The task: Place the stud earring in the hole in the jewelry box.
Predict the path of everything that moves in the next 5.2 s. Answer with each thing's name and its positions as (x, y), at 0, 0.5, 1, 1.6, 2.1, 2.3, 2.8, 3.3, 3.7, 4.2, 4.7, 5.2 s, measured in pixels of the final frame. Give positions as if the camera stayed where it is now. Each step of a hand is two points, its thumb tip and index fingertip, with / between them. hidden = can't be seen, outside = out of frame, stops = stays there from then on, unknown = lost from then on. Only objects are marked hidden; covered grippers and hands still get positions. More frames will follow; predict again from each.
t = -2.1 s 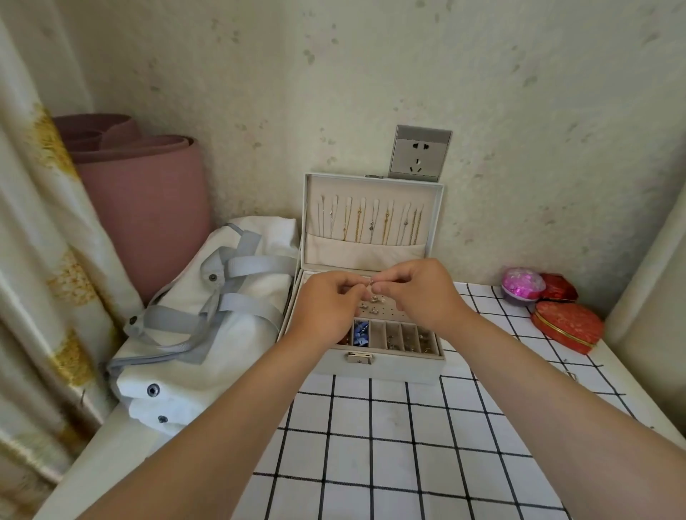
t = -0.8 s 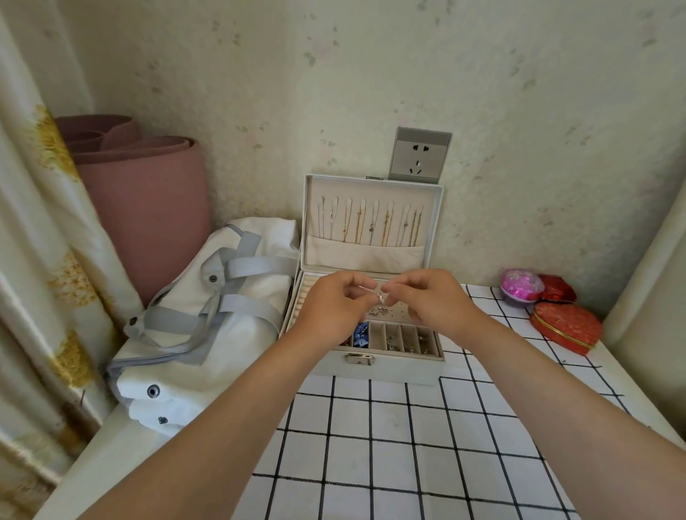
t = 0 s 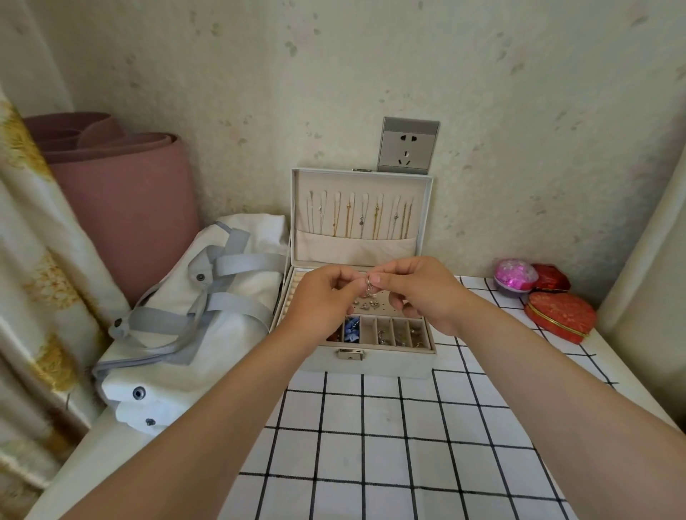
silver stud earring: (368, 280) (381, 292) (380, 307) (383, 305) hidden hidden hidden hidden hidden hidden hidden hidden
silver crystal stud earring: hidden hidden hidden hidden hidden (556, 379) (549, 375) (538, 366) (495, 329) (396, 302) (377, 256) (383, 283)
silver crystal stud earring: hidden hidden hidden hidden (529, 385) (529, 385) (517, 380) (499, 355) (483, 333) (393, 303) hidden hidden
left hand: (363, 279)/(367, 280) (369, 296)/(376, 294) (380, 314)/(384, 299) (387, 308)/(386, 297) (469, 326)/(469, 315) (521, 360)/(530, 352) (521, 380)/(523, 363) (517, 376)/(515, 375) (488, 340)/(495, 333) (394, 302)/(400, 305) (361, 259)/(365, 260) (351, 277)/(357, 268)
right hand: (372, 280)/(367, 277) (383, 295)/(380, 290) (385, 301)/(383, 306) (384, 306)/(381, 305) (491, 324)/(484, 329) (551, 354)/(537, 348) (554, 376)/(540, 365) (538, 361)/(540, 369) (494, 333)/(484, 323) (397, 305)/(391, 300) (379, 256)/(376, 245) (386, 281)/(381, 278)

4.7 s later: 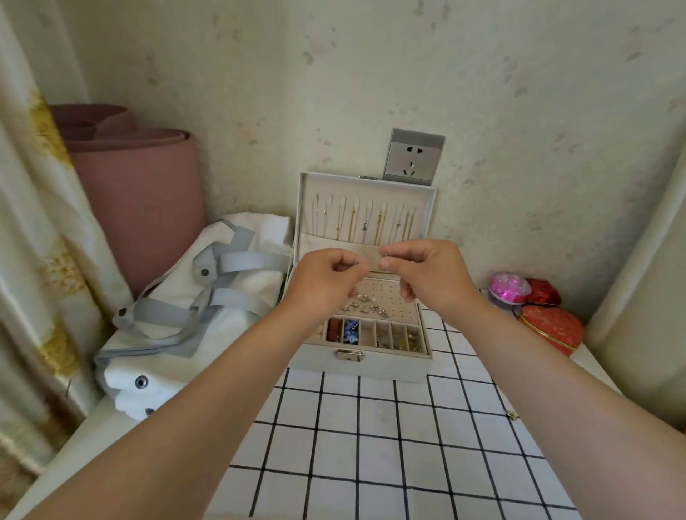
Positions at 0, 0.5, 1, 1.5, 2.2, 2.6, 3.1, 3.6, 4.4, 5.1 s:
silver crystal stud earring: (381, 261) (383, 288) (372, 292) stops
silver crystal stud earring: hidden hidden hidden (354, 274) (373, 283) (381, 295) stops
left hand: (365, 262)/(369, 264) (354, 280)/(360, 272) (354, 277)/(355, 275) (353, 271)/(353, 271) (366, 281)/(364, 278) (374, 305)/(376, 293) (382, 306)/(380, 289) (387, 305)/(384, 279) (544, 386)/(551, 374) (542, 405)/(554, 397)
right hand: (383, 261)/(380, 250) (386, 287)/(382, 283) (374, 288)/(381, 301) (375, 277)/(364, 265) (376, 282)/(374, 281) (386, 291)/(387, 295) (388, 295)/(383, 293) (391, 297)/(389, 288) (572, 384)/(561, 374) (570, 422)/(556, 407)

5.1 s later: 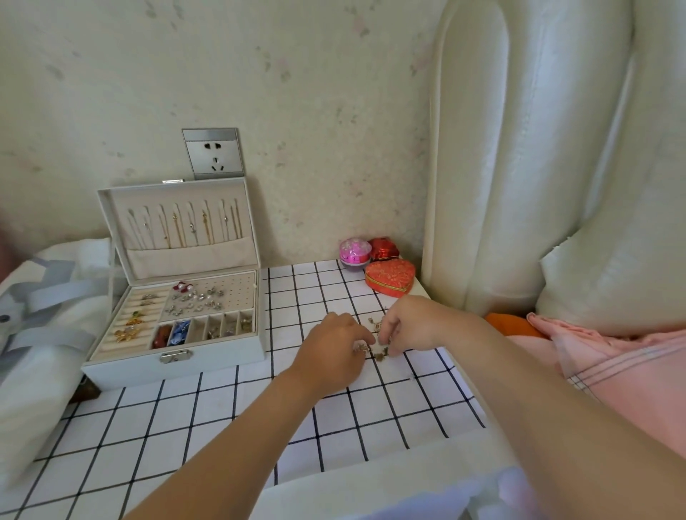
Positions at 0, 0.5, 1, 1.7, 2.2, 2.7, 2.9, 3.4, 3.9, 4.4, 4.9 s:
gold stud earring: (379, 355) (380, 332) (338, 301) (216, 290) (219, 259) (244, 268) (238, 272) (245, 273) hidden hidden hidden
gold stud earring: hidden (368, 346) (329, 304) (202, 291) hidden hidden hidden hidden (163, 265) (215, 260) (237, 277)
left hand: (364, 345)/(377, 335) (382, 346)/(383, 343) (335, 304)/(336, 300) (208, 291)/(214, 294) (181, 272)/(183, 275) (184, 283)/(183, 287) (191, 282)/(189, 286) (188, 278)/(188, 281) (168, 260)/(177, 267) (188, 282)/(196, 283) (219, 287)/(231, 275)
right hand: (388, 352)/(379, 343) (385, 335)/(383, 339) (337, 302)/(334, 289) (218, 294)/(213, 280) (223, 259)/(220, 256) (252, 268)/(246, 272) (243, 269)/(240, 271) (242, 274)/(239, 283) (175, 272)/(178, 263) (221, 261)/(220, 257) (252, 271)/(252, 280)

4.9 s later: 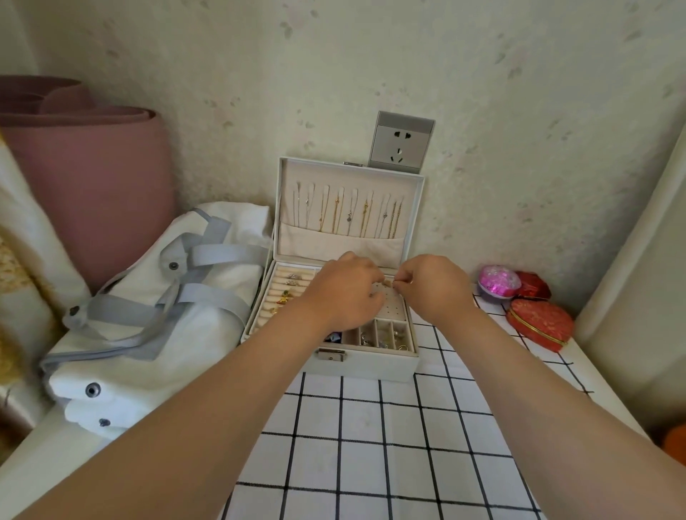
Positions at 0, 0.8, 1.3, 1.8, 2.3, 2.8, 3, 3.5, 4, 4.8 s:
small stud earring: hidden hidden hidden hidden hidden (510, 405) (506, 404) (502, 376) (491, 368) (465, 378)
small stud earring: hidden hidden hidden hidden hidden hidden hidden (503, 381) (491, 362) (470, 344)
left hand: (378, 289)/(384, 278) (385, 296)/(389, 278) (390, 300)/(394, 278) (451, 312)/(456, 301) (502, 412)/(532, 407) (486, 412)/(496, 418) (486, 426)/(504, 409) (504, 385)/(516, 371) (492, 356)/(489, 356) (464, 343)/(475, 341)
right hand: (403, 278)/(399, 288) (402, 282)/(394, 283) (392, 285)/(394, 285) (453, 326)/(448, 322) (520, 406)/(505, 396) (537, 395)/(509, 392) (514, 406)/(502, 399) (504, 377)/(505, 378) (496, 366)/(494, 376) (465, 378)/(468, 380)

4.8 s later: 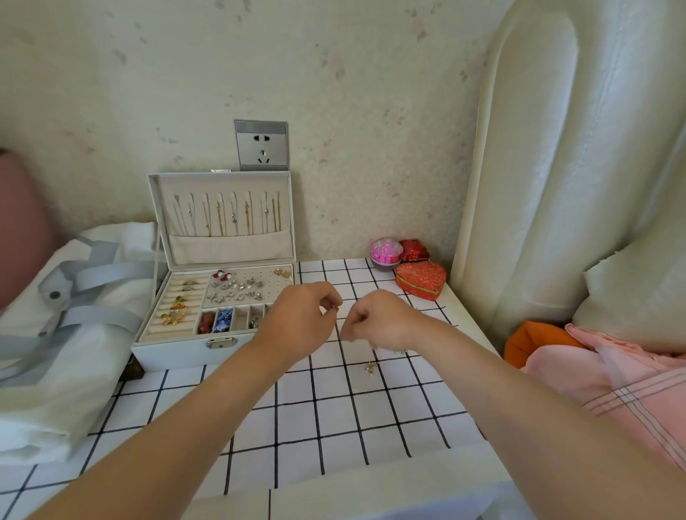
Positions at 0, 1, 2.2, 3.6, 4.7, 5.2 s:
small stud earring: (343, 337) (234, 282) (183, 283) (213, 257) (209, 271) hidden
small stud earring: (338, 307) hidden hidden (196, 275) (186, 261) (187, 261)
left hand: (332, 308)/(341, 304) (233, 287)/(234, 288) (180, 269)/(188, 272) (193, 268)/(203, 269) (185, 261)/(187, 256) (183, 252)/(191, 259)
right hand: (340, 336)/(344, 337) (232, 290)/(225, 273) (190, 286)/(199, 288) (229, 257)/(226, 256) (233, 248)/(225, 251) (189, 269)/(188, 256)

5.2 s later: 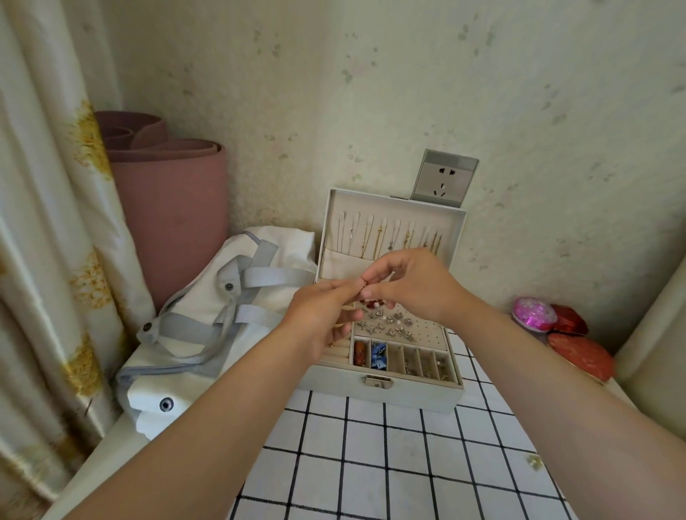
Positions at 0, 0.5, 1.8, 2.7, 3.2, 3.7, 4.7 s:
small stud earring: (362, 286) (393, 286) (390, 269) (388, 298) (390, 299) (394, 303) (404, 313)
left hand: (364, 278)/(364, 284) (371, 298)/(375, 292) (382, 268)/(389, 273) (383, 304)/(393, 292) (390, 302)/(395, 289) (469, 357)/(474, 350) (552, 460)/(555, 451)
right hand: (364, 295)/(363, 281) (392, 285)/(391, 279) (392, 274)/(391, 267) (391, 299)/(394, 309) (390, 303)/(394, 306) (470, 354)/(469, 356) (564, 449)/(554, 436)

